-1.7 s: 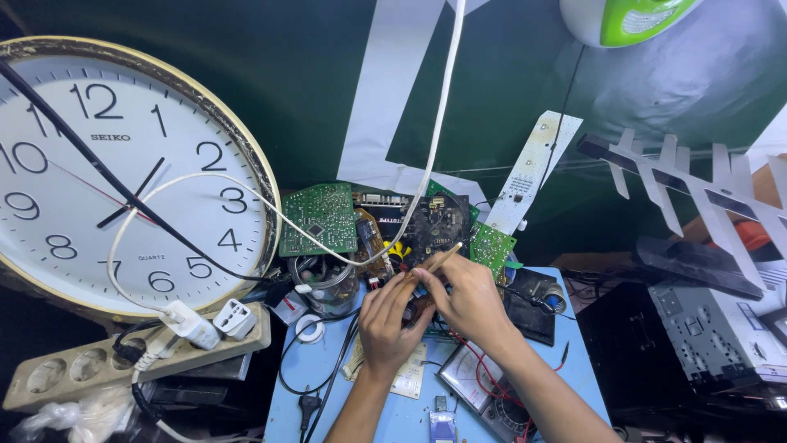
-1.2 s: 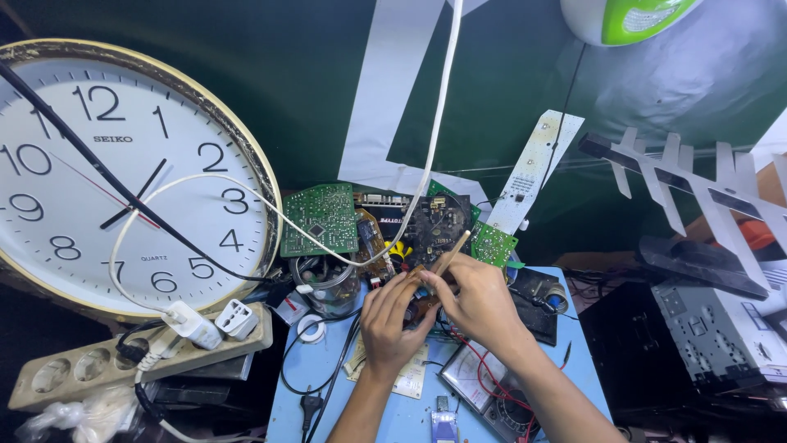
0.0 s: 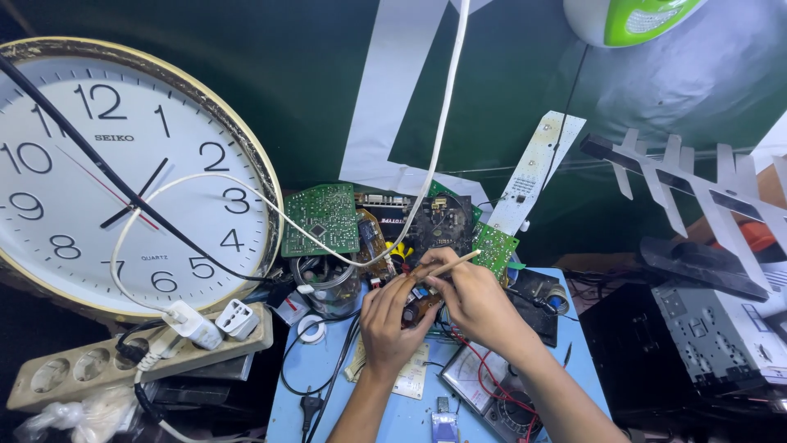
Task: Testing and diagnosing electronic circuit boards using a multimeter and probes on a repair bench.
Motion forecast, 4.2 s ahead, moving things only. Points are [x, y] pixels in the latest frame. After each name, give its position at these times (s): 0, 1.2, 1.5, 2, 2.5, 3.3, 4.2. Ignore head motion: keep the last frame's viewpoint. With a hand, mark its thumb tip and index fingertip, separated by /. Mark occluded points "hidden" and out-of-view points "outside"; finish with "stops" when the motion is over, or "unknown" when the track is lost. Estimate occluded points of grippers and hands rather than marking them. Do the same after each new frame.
wooden-handled brush: [445, 267] [433, 259] [432, 263] [433, 263] [439, 261] [457, 247] [458, 243]
right hand: [431, 277]/[424, 267] [421, 278]/[423, 282] [419, 274]/[421, 279] [421, 272]/[419, 274] [422, 271]/[415, 267] [435, 266]/[431, 247] [433, 263]/[431, 245]

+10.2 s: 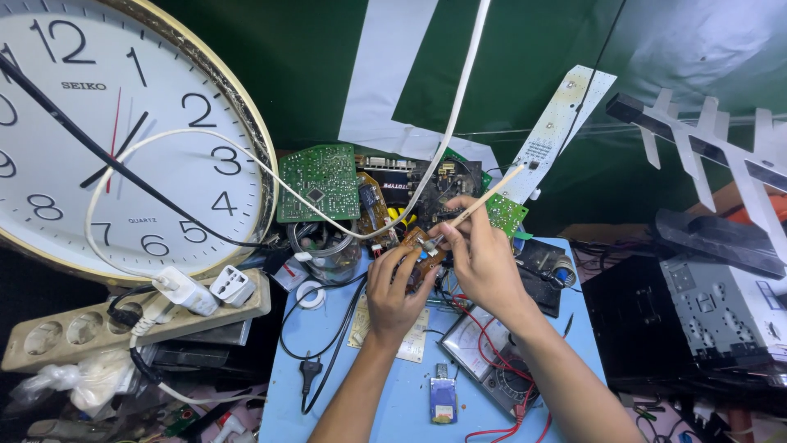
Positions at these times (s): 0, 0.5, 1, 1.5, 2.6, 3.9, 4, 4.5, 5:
wooden-handled brush: [475, 206] [473, 204] [465, 217] [448, 224] [461, 218] [436, 255] [436, 255] [440, 241] [445, 237]
right hand: [445, 227]/[445, 207] [444, 227]/[445, 207] [433, 236]/[434, 217] [434, 241]/[432, 227] [439, 236]/[433, 226] [426, 269]/[424, 266] [426, 267]/[423, 265] [422, 257]/[420, 258] [421, 252]/[420, 250]

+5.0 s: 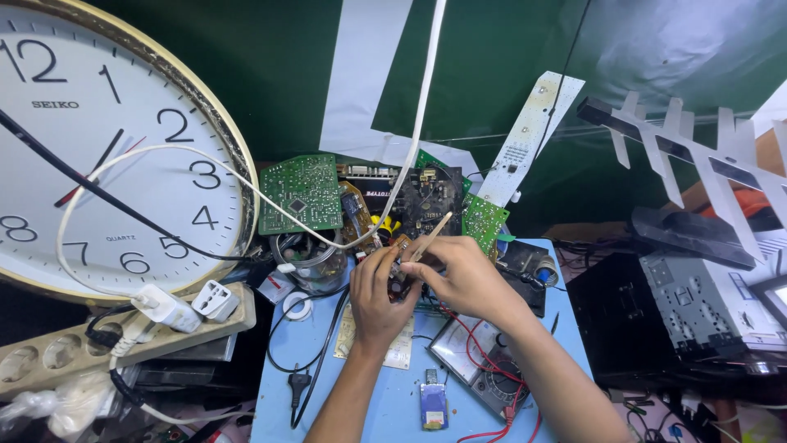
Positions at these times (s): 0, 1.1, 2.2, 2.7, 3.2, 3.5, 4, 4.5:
wooden-handled brush: [425, 242] [428, 233] [425, 270] stops
left hand: [415, 272]/[396, 250] [395, 283]/[388, 287] [410, 271]/[398, 280] [413, 272]/[400, 279] [418, 272]/[401, 279] [418, 273]/[402, 279] [425, 278]/[405, 281] [479, 329]/[457, 323]
right hand: [402, 258]/[401, 257] [422, 266]/[419, 250] [392, 376]/[397, 386] unknown

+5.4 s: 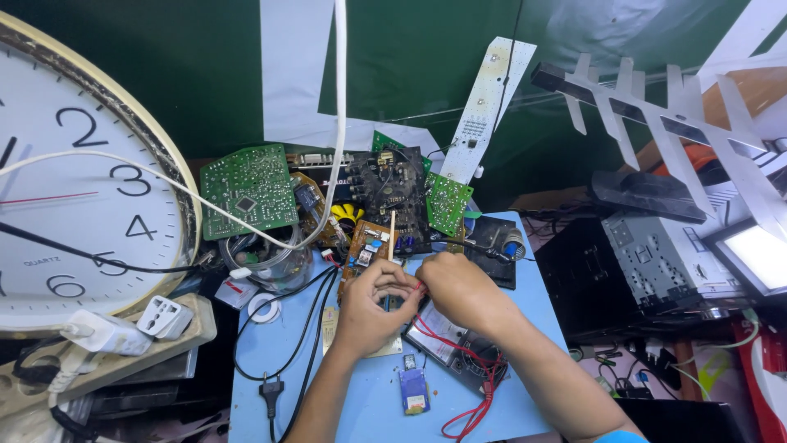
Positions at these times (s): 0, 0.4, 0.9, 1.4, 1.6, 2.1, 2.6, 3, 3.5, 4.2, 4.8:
red multimeter probe: [419, 290] [408, 311] [371, 293] [323, 284] [310, 292] [317, 305] [322, 274] [327, 260] stops
black probe with red lead: hidden hidden hidden [397, 291] [385, 262] [388, 246] [392, 243] [393, 254] [397, 255] [396, 249] [393, 240]
left hand: [418, 296]/[404, 285] [407, 300]/[419, 274] [410, 293]/[410, 298] [356, 270]/[360, 260] [347, 261]/[347, 245] [343, 261]/[348, 255] [351, 273]/[340, 263] [349, 256]/[344, 254] [351, 254]/[349, 251] stops
right hand: [439, 292]/[433, 288] [420, 296]/[394, 288] [388, 272]/[369, 256] [380, 310]/[373, 297] [382, 266]/[377, 278] [387, 239]/[368, 254] [387, 249]/[385, 238] [388, 261]/[382, 253] [387, 265]/[382, 253] [389, 261]/[384, 248] [391, 247]/[387, 239]

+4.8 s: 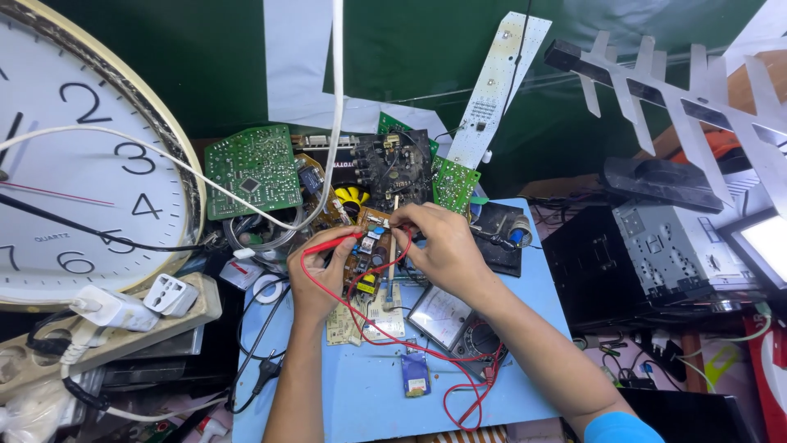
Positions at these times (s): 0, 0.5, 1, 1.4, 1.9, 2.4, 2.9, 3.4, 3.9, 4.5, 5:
red multimeter probe: [332, 244] [338, 256] [340, 260] [301, 245] [318, 265] [296, 259] [290, 251] [287, 255] [290, 255] [293, 255] [317, 270]
black probe with red lead: [398, 225] [396, 219] [391, 223] [332, 197] [339, 208] [345, 200] [305, 195] [306, 188] [306, 194] [305, 199] [376, 254]
left hand: [352, 235]/[355, 232] [348, 235]/[349, 227] [347, 237]/[351, 227] [305, 226]/[305, 219] [329, 233]/[323, 221] [303, 233]/[299, 227] [291, 219]/[284, 207] [284, 223]/[280, 208] [284, 224]/[283, 208] [290, 221]/[291, 208] [331, 242]/[326, 229]
right hand: [396, 232]/[391, 224] [395, 223]/[387, 218] [388, 225]/[381, 219] [316, 202]/[319, 188] [328, 215]/[325, 206] [336, 203]/[337, 195] [293, 200]/[290, 189] [298, 194]/[294, 181] [301, 197]/[295, 186] [298, 201]/[294, 190] [384, 266]/[373, 262]

